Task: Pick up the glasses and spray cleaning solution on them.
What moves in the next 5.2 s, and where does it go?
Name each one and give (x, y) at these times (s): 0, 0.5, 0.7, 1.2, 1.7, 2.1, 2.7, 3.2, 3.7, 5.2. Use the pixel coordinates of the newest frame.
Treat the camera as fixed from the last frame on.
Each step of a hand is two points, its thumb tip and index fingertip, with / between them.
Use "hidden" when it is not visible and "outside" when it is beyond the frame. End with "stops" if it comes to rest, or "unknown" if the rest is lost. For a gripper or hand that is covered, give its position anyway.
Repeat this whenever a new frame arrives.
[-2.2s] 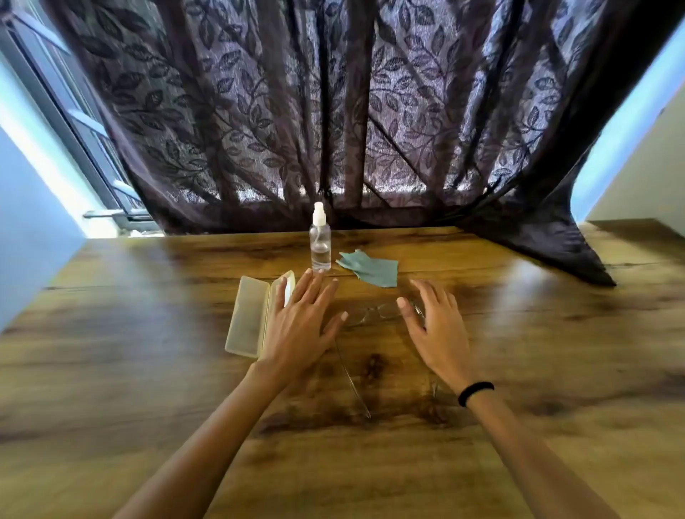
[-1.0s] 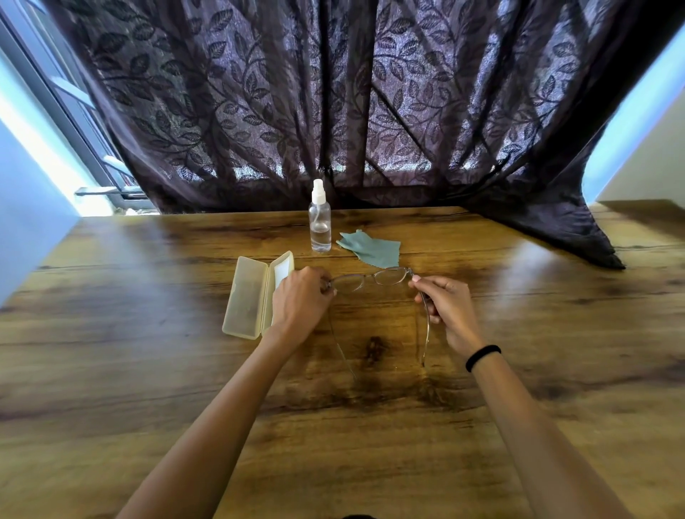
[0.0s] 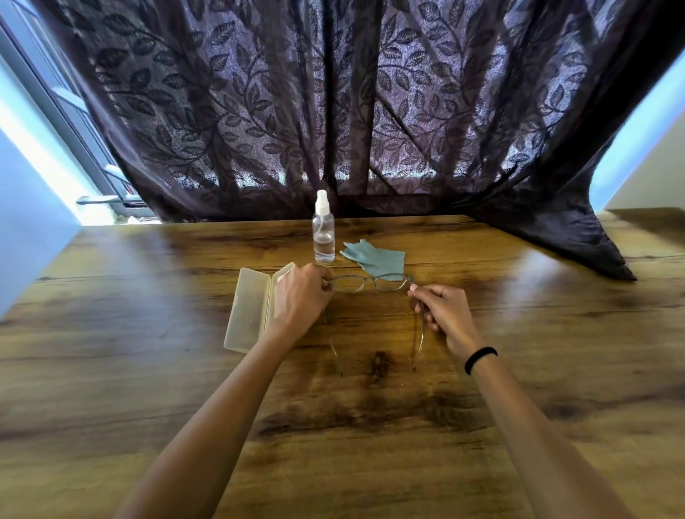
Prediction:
clear-framed eyeglasses: (369, 280) (369, 280) (369, 280) (369, 280) (369, 280) (369, 280) (369, 280) (369, 280) (370, 276) (376, 178)
clear spray bottle with white nozzle: (323, 231) (323, 231) (323, 231) (322, 228) (363, 218) (449, 264) (460, 285) (459, 286) (459, 285) (413, 250)
left hand: (334, 280)/(331, 269) (321, 265)/(317, 255) (318, 247)/(310, 239) (325, 240)/(319, 227) (361, 225)/(358, 212) (439, 272)/(436, 254) (404, 281)/(410, 258) (315, 298)/(332, 286) (335, 299)/(345, 288) (324, 173)/(322, 155)
right hand: (411, 287)/(407, 297) (417, 275)/(418, 280) (401, 256)/(403, 259) (321, 233)/(329, 222) (359, 225)/(367, 211) (441, 270)/(450, 255) (455, 297)/(468, 261) (446, 278)/(478, 236) (445, 282)/(483, 232) (382, 241)/(413, 184)

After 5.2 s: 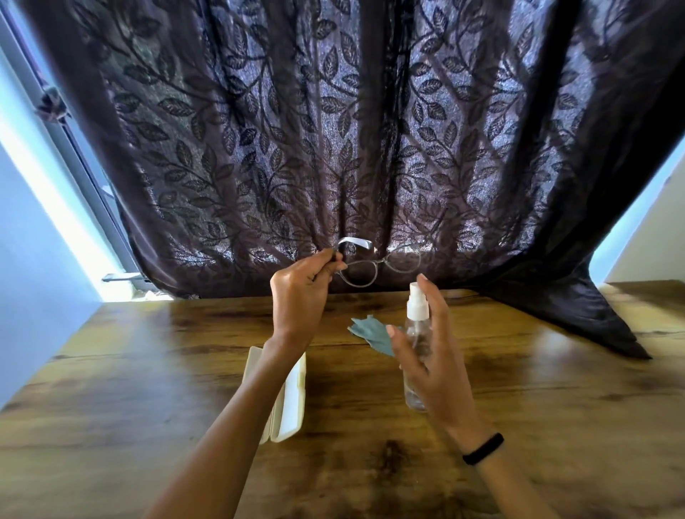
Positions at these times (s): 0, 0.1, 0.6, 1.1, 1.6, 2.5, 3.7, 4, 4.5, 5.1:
clear-framed eyeglasses: (381, 263) (377, 261) (365, 256) (362, 257) (367, 266) (376, 268) (393, 271) (391, 280) (366, 291) (373, 261)
clear spray bottle with white nozzle: (417, 345) (415, 338) (385, 318) (446, 304) (478, 343) (461, 362) stops
left hand: (333, 262)/(332, 247) (329, 259)/(328, 245) (327, 255)/(328, 242) (323, 258)/(322, 244) (326, 265)/(323, 251) (321, 261)/(321, 243) (366, 275)/(369, 262) (380, 273)/(394, 264) (357, 282)/(374, 280) (328, 280)/(335, 262)
right hand: (388, 328)/(415, 278) (387, 322)/(411, 272) (362, 304)/(372, 260) (430, 280)/(451, 244) (453, 331)/(486, 305) (463, 266)/(459, 252) (410, 256)/(412, 255) (401, 278)/(399, 275) (378, 287)/(380, 281) (457, 325)/(474, 293)

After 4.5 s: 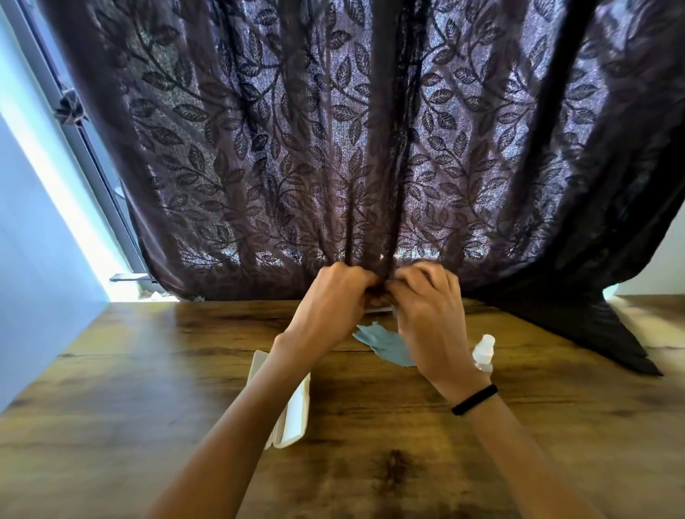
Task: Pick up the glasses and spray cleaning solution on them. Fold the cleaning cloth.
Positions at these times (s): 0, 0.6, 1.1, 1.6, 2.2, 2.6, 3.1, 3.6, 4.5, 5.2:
clear-framed eyeglasses: (380, 300) (388, 269) (375, 276) (368, 273) (370, 275) (369, 276) (377, 282) (385, 295) (387, 347) (391, 427)
clear spray bottle with white nozzle: (479, 362) (479, 362) (441, 352) (418, 322) (461, 302) (488, 331) (489, 370) (495, 367) stops
left hand: (365, 289)/(382, 288) (335, 286)/(343, 269) (319, 291)/(322, 275) (316, 291)/(313, 271) (315, 292)/(316, 276) (315, 294)/(314, 276) (317, 295)/(320, 279) (323, 306)/(328, 291) (330, 345)/(345, 343) (344, 406)/(355, 408)
right hand: (386, 295)/(388, 288) (465, 335)/(482, 303) (423, 354)/(438, 307) (389, 306)/(397, 259) (434, 275)/(450, 237) (466, 311)/(508, 276) (478, 345)/(493, 346) (444, 277)/(428, 288) (418, 317)/(413, 327) (435, 398)/(435, 410)

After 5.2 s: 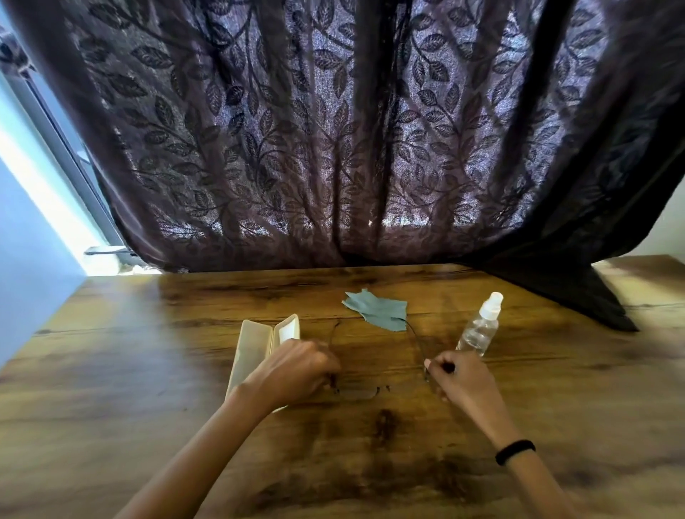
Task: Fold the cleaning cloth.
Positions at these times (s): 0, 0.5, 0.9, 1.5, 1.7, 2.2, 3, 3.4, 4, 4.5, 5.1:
light blue cleaning cloth: (379, 310) (379, 310) (379, 310) (377, 308) (377, 307) (374, 291) (360, 280) (376, 286) (362, 281) stops
left hand: (335, 370)/(345, 372) (334, 361)/(348, 356) (350, 301)/(355, 295) (357, 315)/(349, 303) (354, 315)/(347, 301) (355, 314)/(346, 299) (355, 300)/(348, 286) (338, 279)/(338, 274) (354, 286)/(366, 276) (360, 263)/(362, 266) (356, 269)/(354, 267)
right hand: (424, 359)/(424, 371) (423, 338)/(422, 342) (406, 290)/(396, 299) (388, 302)/(394, 306) (389, 297)/(394, 306) (386, 273)/(390, 277) (366, 263)/(372, 252) (377, 264)/(376, 262) (368, 255)/(363, 251) (355, 278)/(358, 263) (363, 258)/(362, 262)

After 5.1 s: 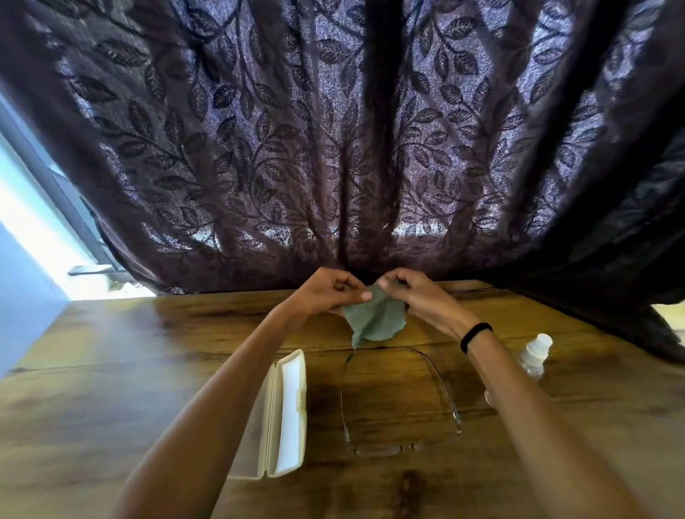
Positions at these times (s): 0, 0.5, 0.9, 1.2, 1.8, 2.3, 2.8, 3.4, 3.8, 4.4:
light blue cleaning cloth: (375, 316) (370, 304) (375, 308) (378, 325) (376, 318) (375, 320) (379, 319) (361, 321) (363, 321) (360, 313)
left hand: (369, 298)/(367, 294) (344, 279)/(341, 270) (348, 323)/(346, 313) (349, 345)/(348, 332) (348, 307)/(340, 296) (349, 318)/(344, 299) (356, 334)/(346, 303) (348, 339)/(335, 301) (350, 325)/(357, 308) (345, 320)/(347, 316)
right hand: (377, 284)/(375, 288) (394, 268)/(391, 263) (399, 302)/(394, 300) (401, 326)/(399, 327) (405, 300)/(400, 304) (395, 310)/(399, 309) (401, 300)/(400, 295) (342, 295)/(346, 282) (383, 320)/(373, 315) (376, 314)/(373, 315)

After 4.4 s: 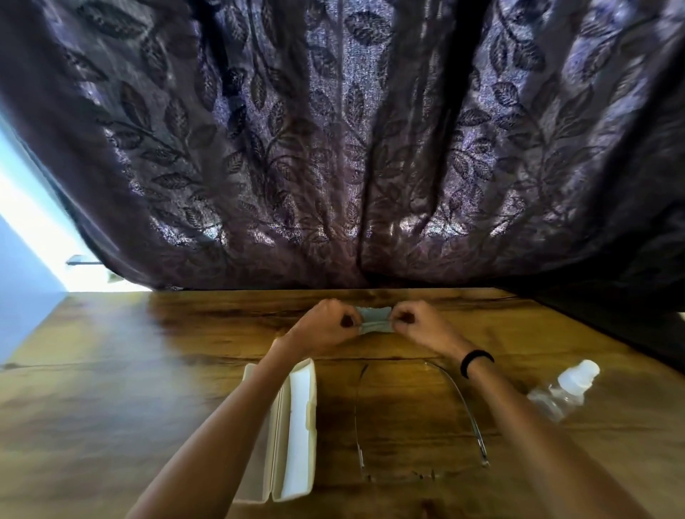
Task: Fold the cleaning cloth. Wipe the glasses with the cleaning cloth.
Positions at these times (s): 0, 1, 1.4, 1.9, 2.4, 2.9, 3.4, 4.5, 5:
clear-framed eyeglasses: (425, 475) (425, 475) (425, 475) (425, 475) (425, 475) (427, 451) (439, 359) (446, 314) (451, 308)
light blue cleaning cloth: (375, 319) (372, 320) (381, 319) (427, 374) (454, 413) (467, 423) (485, 397) (443, 326) (395, 363)
left hand: (358, 326)/(360, 322) (363, 314)/(358, 309) (373, 315)/(370, 301) (379, 414)/(385, 399) (369, 478)/(373, 454) (393, 471)/(389, 453) (367, 384)/(377, 362) (380, 363)/(384, 345) (380, 369)/(387, 343)
right hand: (391, 322)/(388, 322) (374, 319)/(382, 315) (380, 321)/(381, 305) (420, 372)/(417, 361) (449, 411)/(444, 397) (461, 421)/(455, 404) (480, 384)/(484, 366) (458, 353)/(450, 313) (417, 398)/(405, 349)

